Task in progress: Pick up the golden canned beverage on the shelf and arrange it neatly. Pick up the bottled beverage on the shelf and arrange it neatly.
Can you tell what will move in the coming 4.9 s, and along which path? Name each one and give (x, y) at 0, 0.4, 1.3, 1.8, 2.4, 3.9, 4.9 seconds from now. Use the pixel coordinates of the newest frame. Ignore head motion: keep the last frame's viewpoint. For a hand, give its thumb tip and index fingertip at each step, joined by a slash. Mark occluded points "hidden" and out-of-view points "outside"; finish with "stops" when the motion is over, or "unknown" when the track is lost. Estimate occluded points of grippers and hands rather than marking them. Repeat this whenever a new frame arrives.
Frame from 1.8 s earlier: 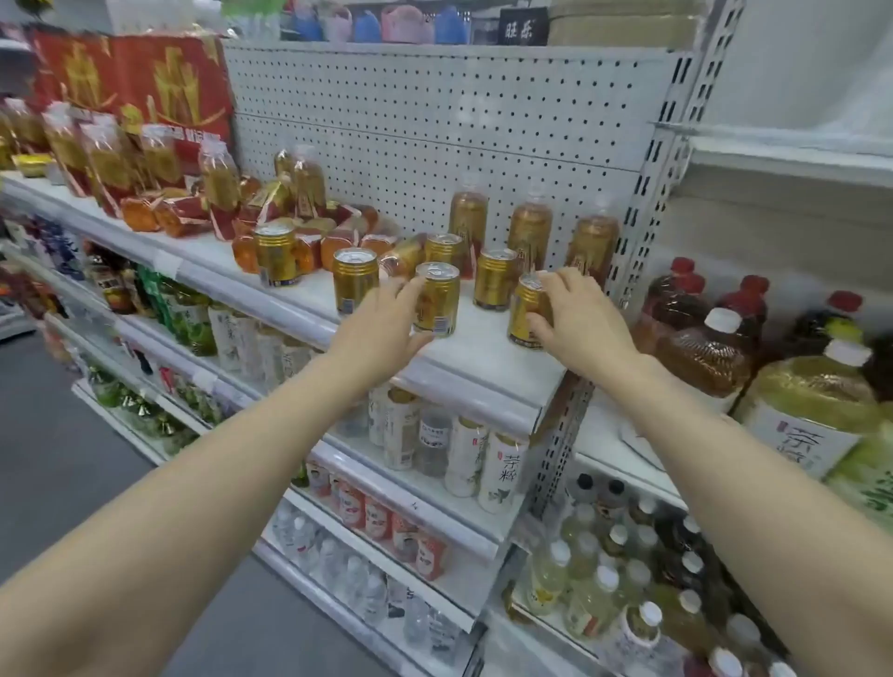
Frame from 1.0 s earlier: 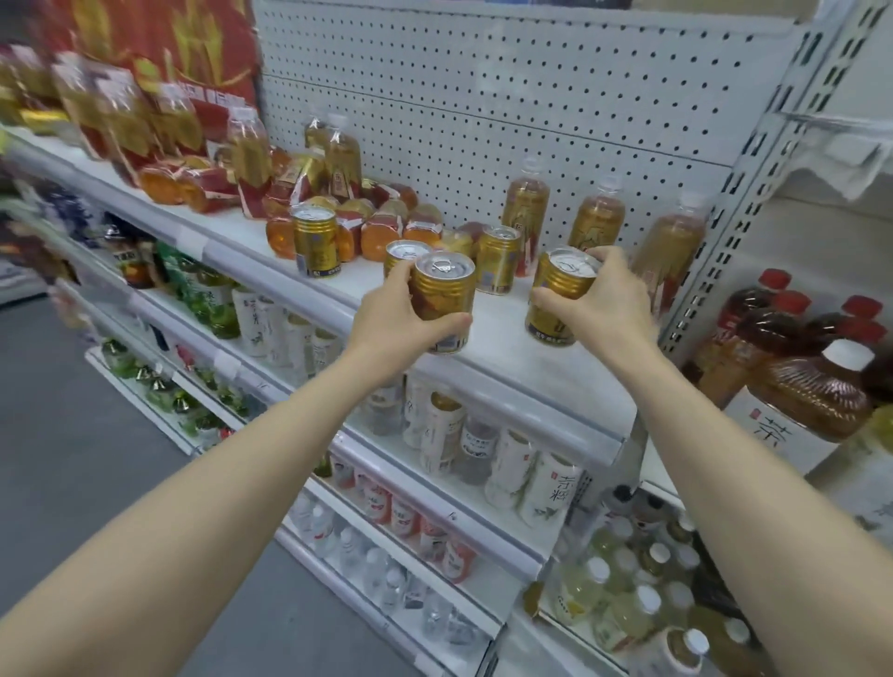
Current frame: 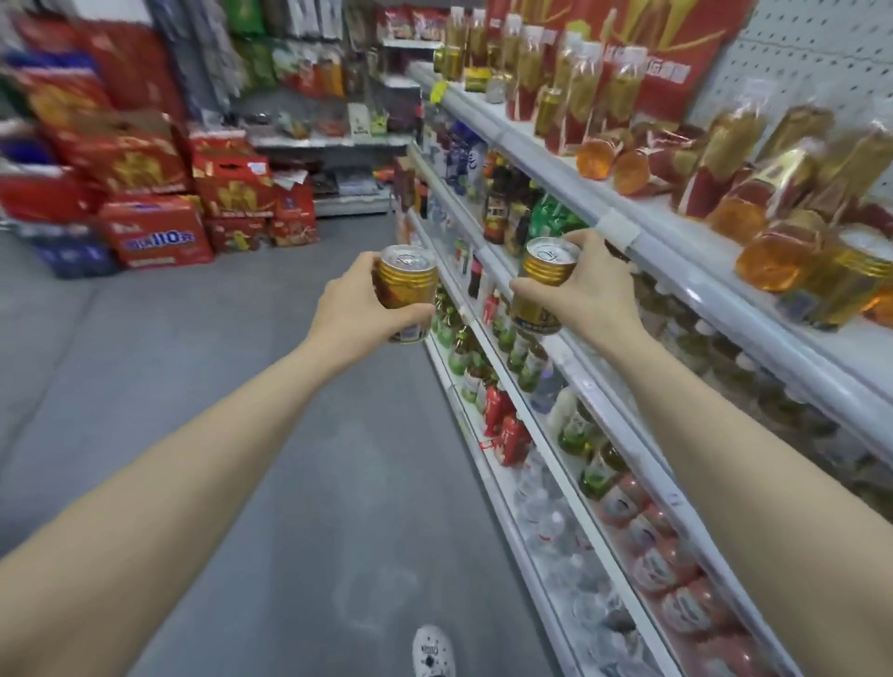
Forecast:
golden can: (406, 292) (349, 203) (332, 86) (350, 58) (393, 47) (438, 61) (442, 58)
golden can: (543, 283) (444, 185) (387, 80) (390, 60) (420, 38) (460, 56) (463, 54)
left hand: (435, 305)/(400, 262) (371, 206)/(341, 179) (340, 82)/(327, 66) (355, 52)/(345, 41) (388, 36)/(388, 28) (421, 43)/(433, 36) (464, 30)/(477, 23)
right hand: (509, 281)/(562, 244) (417, 180)/(451, 151) (365, 68)/(391, 56) (374, 49)/(395, 38) (402, 26)/(424, 20) (445, 43)/(460, 33) (451, 18)/(468, 14)

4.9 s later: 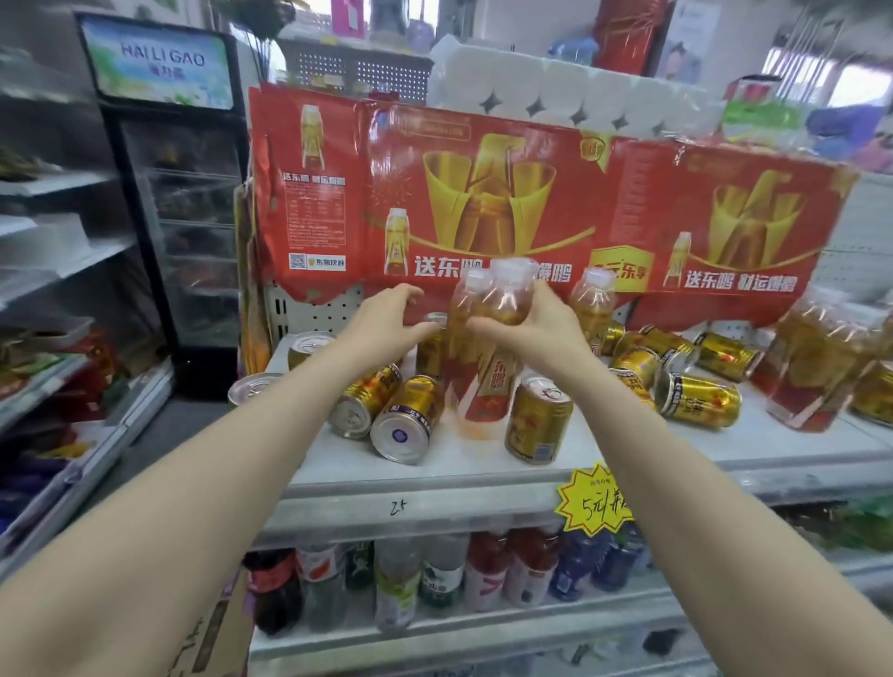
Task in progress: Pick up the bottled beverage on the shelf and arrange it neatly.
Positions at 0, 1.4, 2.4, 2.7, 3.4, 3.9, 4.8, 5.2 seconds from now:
amber drink bottle with red label: (494, 343) (787, 472) outside outside outside outside outside outside
amber drink bottle with red label: (465, 328) (566, 437) outside outside outside outside outside outside
left hand: (440, 325)/(421, 293) (609, 440)/(566, 382) outside outside outside outside outside outside
right hand: (465, 323)/(502, 297) (751, 436)/(825, 414) outside outside outside outside outside outside

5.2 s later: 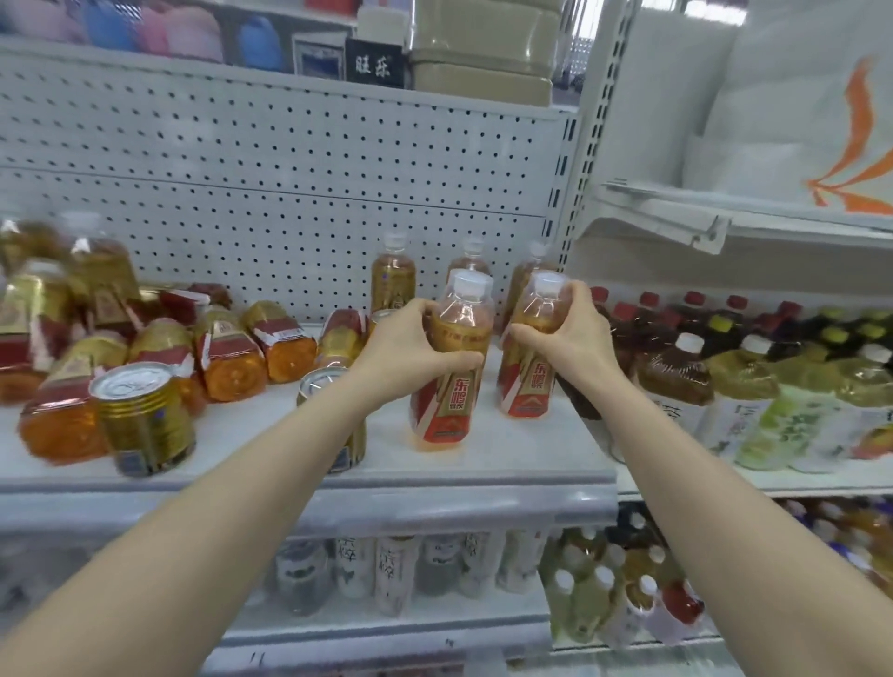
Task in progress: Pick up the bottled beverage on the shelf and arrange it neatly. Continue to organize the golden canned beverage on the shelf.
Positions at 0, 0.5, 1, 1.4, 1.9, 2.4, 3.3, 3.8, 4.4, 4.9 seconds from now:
golden can: (331, 416) (331, 416) (331, 416) (331, 416) (292, 405) (283, 405) outside hidden hidden hidden
golden can: (382, 322) (382, 322) (382, 322) (382, 322) (386, 348) (391, 345) (16, 359) outside outside outside
amber drink bottle with red label: (452, 359) (478, 365) (477, 366) (480, 361) (480, 361) (480, 361) (480, 361) hidden hidden hidden
left hand: (484, 357)/(450, 312) (511, 363)/(473, 320) (501, 376)/(469, 327) (386, 415)/(356, 353) (322, 424)/(283, 344) (314, 421)/(270, 362) outside unknown
right hand: (511, 329)/(550, 290) (530, 292)/(541, 259) (527, 291)/(538, 260) (472, 223)/(477, 220) (364, 326)/(393, 299) (365, 333)/(413, 321) outside/(42, 286) outside unknown

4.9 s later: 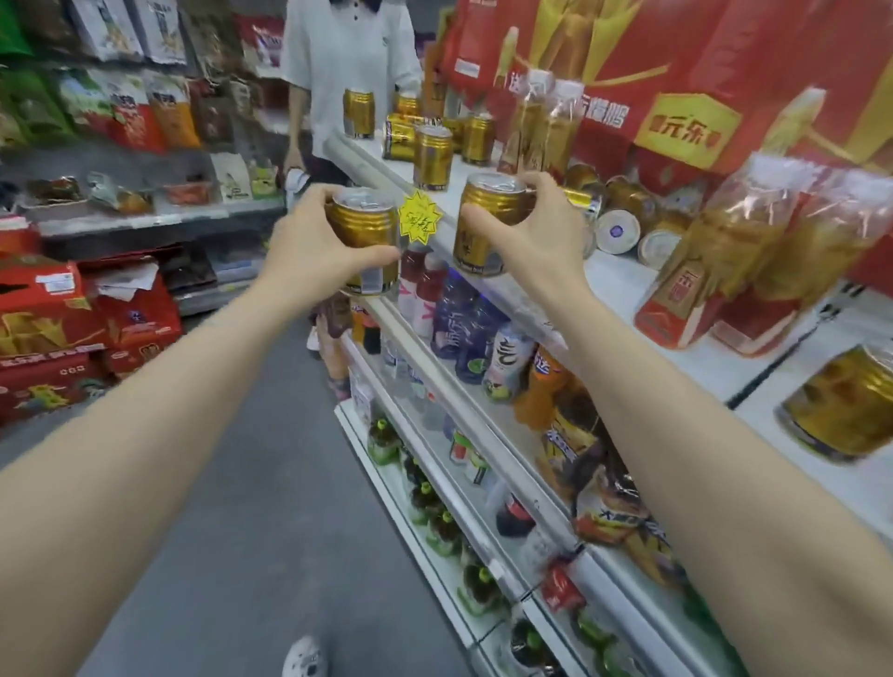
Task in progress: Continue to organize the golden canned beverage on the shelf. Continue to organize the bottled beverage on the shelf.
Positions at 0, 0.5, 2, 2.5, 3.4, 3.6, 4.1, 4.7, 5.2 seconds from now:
golden can: (364, 240) (373, 115) (430, 113) (430, 113) (430, 113) (430, 113) hidden hidden hidden
golden can: (491, 223) (473, 126) (479, 150) (479, 150) (479, 150) (479, 150) hidden hidden hidden
amber drink bottle with red label: (526, 123) (526, 123) (526, 123) (526, 126) (493, 54) (479, 83) (527, 371) hidden hidden
amber drink bottle with red label: (557, 133) (557, 133) (557, 133) (545, 132) (501, 63) (479, 114) (483, 573) hidden hidden
left hand: (401, 250)/(354, 197) (401, 121)/(378, 88) (466, 122)/(497, 108) (524, 127)/(538, 111) (488, 46)/(515, 33) (460, 67)/(515, 67) (483, 367)/(603, 367) unknown
right hand: (467, 202)/(509, 179) (459, 106)/(506, 97) (530, 108)/(576, 111) (539, 118)/(582, 115) (527, 55)/(595, 47) (522, 105)/(592, 107) (610, 564)/outside unknown

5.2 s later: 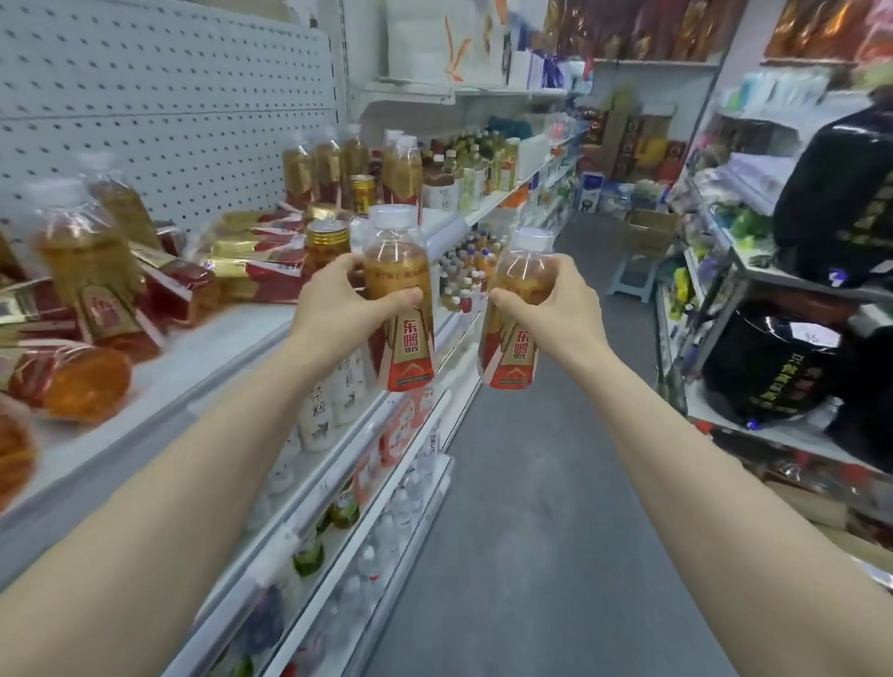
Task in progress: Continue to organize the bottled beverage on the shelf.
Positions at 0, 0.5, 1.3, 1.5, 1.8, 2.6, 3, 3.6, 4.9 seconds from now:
golden can: (363, 194) hidden hidden hidden hidden hidden hidden (365, 195) (417, 219)
amber drink bottle with red label: (406, 174) (406, 174) (406, 174) (406, 174) (406, 174) (391, 186) (378, 189) (381, 187) (403, 170)
amber drink bottle with red label: (399, 299) (422, 219) (337, 196) (332, 202) stops
amber drink bottle with red label: (518, 310) (505, 194) (409, 132) (398, 144) (410, 142) (466, 117) stops
left hand: (422, 288)/(388, 259) (441, 204)/(406, 192) (353, 184)/(323, 174) (347, 192)/(316, 181) (351, 195)/(314, 181) (350, 191)/(311, 172) (347, 194)/(303, 168) (396, 189)/(360, 172) (353, 243)/(299, 235)
right hand: (493, 291)/(528, 266) (470, 197)/(485, 180) (349, 159)/(358, 137) (336, 173)/(345, 152) (342, 164)/(347, 136) (382, 167)/(384, 132) (366, 169)/(364, 133) (364, 186)/(357, 169) (413, 209)/(405, 193)

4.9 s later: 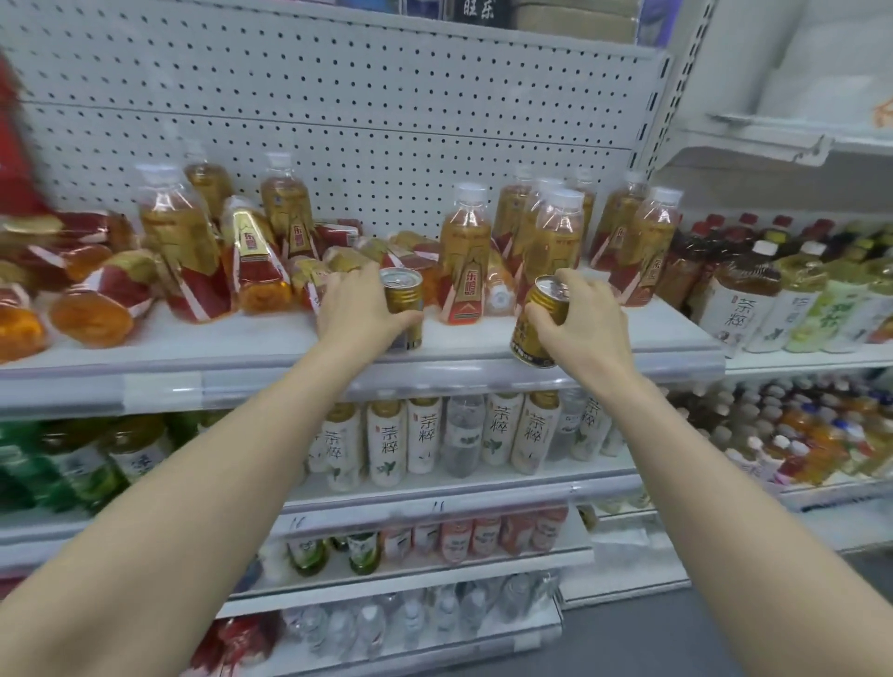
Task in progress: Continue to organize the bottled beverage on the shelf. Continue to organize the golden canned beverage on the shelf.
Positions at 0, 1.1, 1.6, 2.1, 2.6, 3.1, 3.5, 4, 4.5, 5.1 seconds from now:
golden can: (400, 307) outside outside outside outside outside outside stops
golden can: (540, 321) (16, 353) outside outside outside outside outside stops
left hand: (425, 310)/(378, 275) outside outside outside outside outside outside outside outside outside
right hand: (533, 304)/(552, 279) outside/(12, 299) outside outside outside outside outside outside outside outside

